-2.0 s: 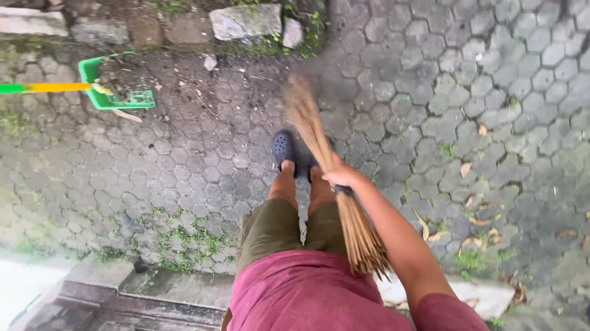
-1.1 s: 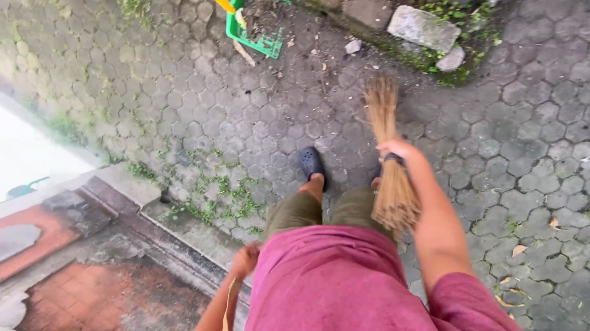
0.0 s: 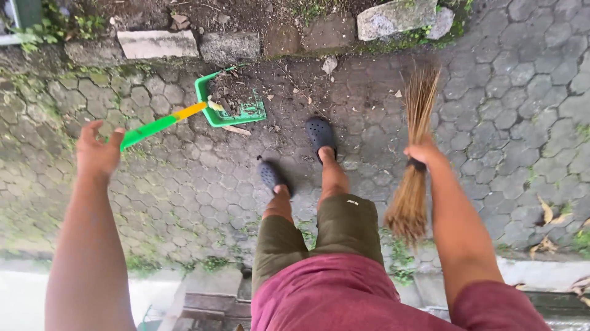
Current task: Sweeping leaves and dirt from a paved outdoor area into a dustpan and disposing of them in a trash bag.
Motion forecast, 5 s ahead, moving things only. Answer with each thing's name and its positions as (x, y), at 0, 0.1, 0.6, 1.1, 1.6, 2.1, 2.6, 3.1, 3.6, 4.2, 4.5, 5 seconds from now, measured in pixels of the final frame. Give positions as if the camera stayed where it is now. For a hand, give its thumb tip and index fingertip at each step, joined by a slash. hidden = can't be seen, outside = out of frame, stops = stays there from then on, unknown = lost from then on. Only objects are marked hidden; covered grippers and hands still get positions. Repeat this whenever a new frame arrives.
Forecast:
stick broom: (417, 158) (386, 151) (313, 202) (279, 169) (308, 178) (253, 196) (254, 167) (295, 207) (296, 203) (320, 159) (298, 201) (351, 162)
left hand: (119, 129)/(102, 123) (121, 129)/(105, 122) (131, 128)/(133, 119) (136, 129)/(142, 121) (133, 123)/(140, 118) (137, 123)/(143, 117) (137, 125)/(144, 119) (140, 123)/(147, 115) (151, 125)/(154, 121) (152, 118)/(154, 116) (158, 114)/(159, 112) (159, 117)/(160, 114)
right hand: (405, 152)/(415, 139) (374, 148)/(387, 141) (299, 202)/(316, 177) (268, 178)/(280, 170) (293, 183)/(317, 165) (243, 202)/(251, 174) (239, 175)/(259, 156) (275, 213)/(303, 190) (288, 208)/(300, 181) (314, 161)/(331, 140) (290, 208)/(300, 180) (344, 166)/(350, 163)

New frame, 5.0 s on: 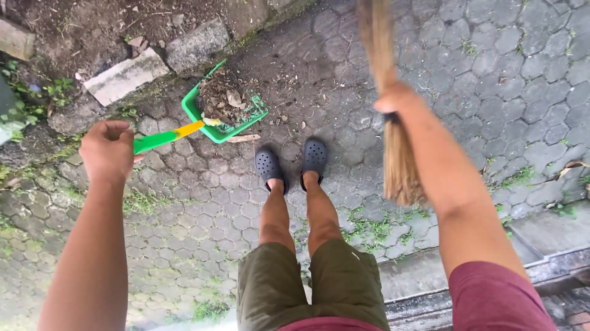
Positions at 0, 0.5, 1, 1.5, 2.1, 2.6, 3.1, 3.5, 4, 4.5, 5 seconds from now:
stick broom: (390, 99) (402, 152) (288, 206) (269, 217) (295, 196) (262, 228) (254, 213) (246, 183) (253, 201) (220, 223) (203, 217)
green long-handled dustpan: (205, 120) (196, 125) (169, 143) (144, 163) (131, 173) (125, 186) (116, 189) (97, 199) (88, 207) (77, 214) (70, 219)
left hand: (129, 133)/(129, 130) (131, 128)/(133, 123) (121, 143)/(127, 135) (98, 180)/(98, 163) (98, 171)/(95, 176) (95, 192)/(89, 196) (89, 190)/(86, 195) (79, 189)/(81, 199) (80, 220)/(76, 228) (60, 227)/(59, 235) (43, 218)/(47, 225)
right hand: (384, 108)/(389, 102) (397, 169)/(413, 125) (275, 222)/(283, 182) (248, 224)/(278, 194) (277, 205)/(301, 177) (243, 241)/(257, 200) (246, 223)/(245, 192) (237, 198)/(249, 176) (244, 219)/(253, 186) (212, 232)/(210, 197) (196, 232)/(193, 197)

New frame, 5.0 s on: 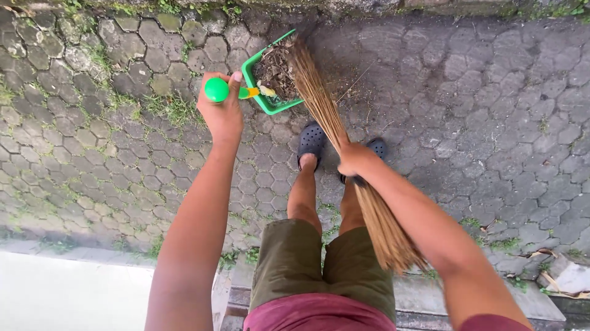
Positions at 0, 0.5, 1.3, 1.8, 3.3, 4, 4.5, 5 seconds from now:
stick broom: (350, 158) (348, 152) (331, 175) (375, 204) (385, 182) (363, 155) (347, 157) (366, 205)
green long-handled dustpan: (260, 89) (256, 93) (253, 103) (235, 94) (224, 92) (217, 90) (202, 97) (193, 108)
left hand: (237, 71)/(231, 81) (244, 73)/(238, 82) (245, 86)/(239, 94) (205, 101)/(215, 91) (199, 91)/(200, 90) (192, 95)/(193, 93) (189, 107)/(190, 101) (177, 122)/(176, 117)
right hand: (340, 169)/(344, 133) (343, 160)/(346, 130) (326, 183)/(324, 147) (361, 204)/(363, 206) (370, 182)/(382, 166) (351, 157)/(354, 128) (332, 168)/(335, 128) (351, 217)/(357, 172)

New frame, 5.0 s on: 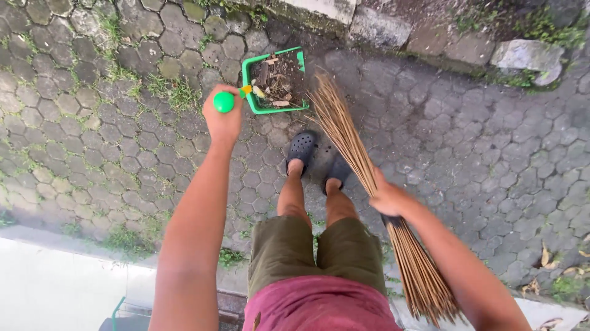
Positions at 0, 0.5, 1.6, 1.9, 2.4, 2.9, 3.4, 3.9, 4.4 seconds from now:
stick broom: (382, 198) (433, 244) (358, 233) (348, 217) (368, 199) (360, 218) (319, 203) (222, 162) (126, 82)
green long-handled dustpan: (254, 88) (236, 205) outside outside outside outside (213, 315) (13, 213) outside
left hand: (234, 97)/(238, 93) (141, 263)/(143, 273) outside outside outside outside outside outside outside
right hand: (369, 206)/(375, 170) (426, 260)/(430, 258) (361, 254)/(362, 247) (353, 236)/(351, 226) (362, 220)/(368, 201) (357, 257)/(365, 232) (339, 228)/(337, 213) (238, 200)/(245, 179) (145, 111)/(150, 84)

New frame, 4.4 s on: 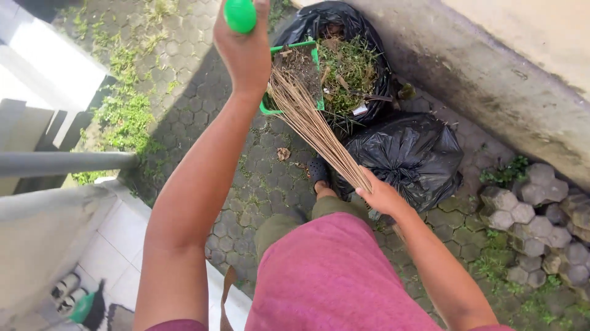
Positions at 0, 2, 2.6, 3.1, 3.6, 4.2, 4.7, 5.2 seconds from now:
stick broom: (343, 161) (327, 142) (323, 142) (342, 145) (342, 143) (346, 145) (368, 155) (363, 144)
green long-handled dustpan: (281, 81) hidden hidden (215, 34) (209, 111) (217, 141) stops
open black trash bag: (341, 66) (341, 66) (341, 66) (341, 66) (341, 66) (341, 66) (333, 88) (324, 42)
right hand: (358, 189)/(361, 165) (325, 162)/(338, 151) (314, 160)/(330, 149) (342, 165)/(356, 154) (339, 158)/(355, 148) (340, 159)/(360, 153) (373, 190)/(393, 187) (363, 182)/(381, 175)

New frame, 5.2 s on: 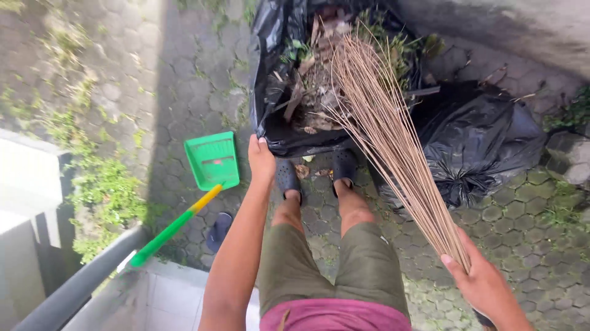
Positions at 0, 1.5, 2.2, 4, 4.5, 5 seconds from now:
stick broom: (417, 184) (583, 171) (411, 92) stops
open black trash bag: (332, 78) (359, 72) (363, 47) (334, 66) (347, 65) (353, 75)
left hand: (260, 142)/(265, 144) (216, 145)/(215, 151) (212, 158)/(216, 166) (259, 141)/(251, 130) (305, 145)/(307, 148) (297, 205)/(292, 189)
right hand: (445, 256)/(457, 226) (455, 174)/(472, 168) (413, 67)/(416, 56) outside unknown

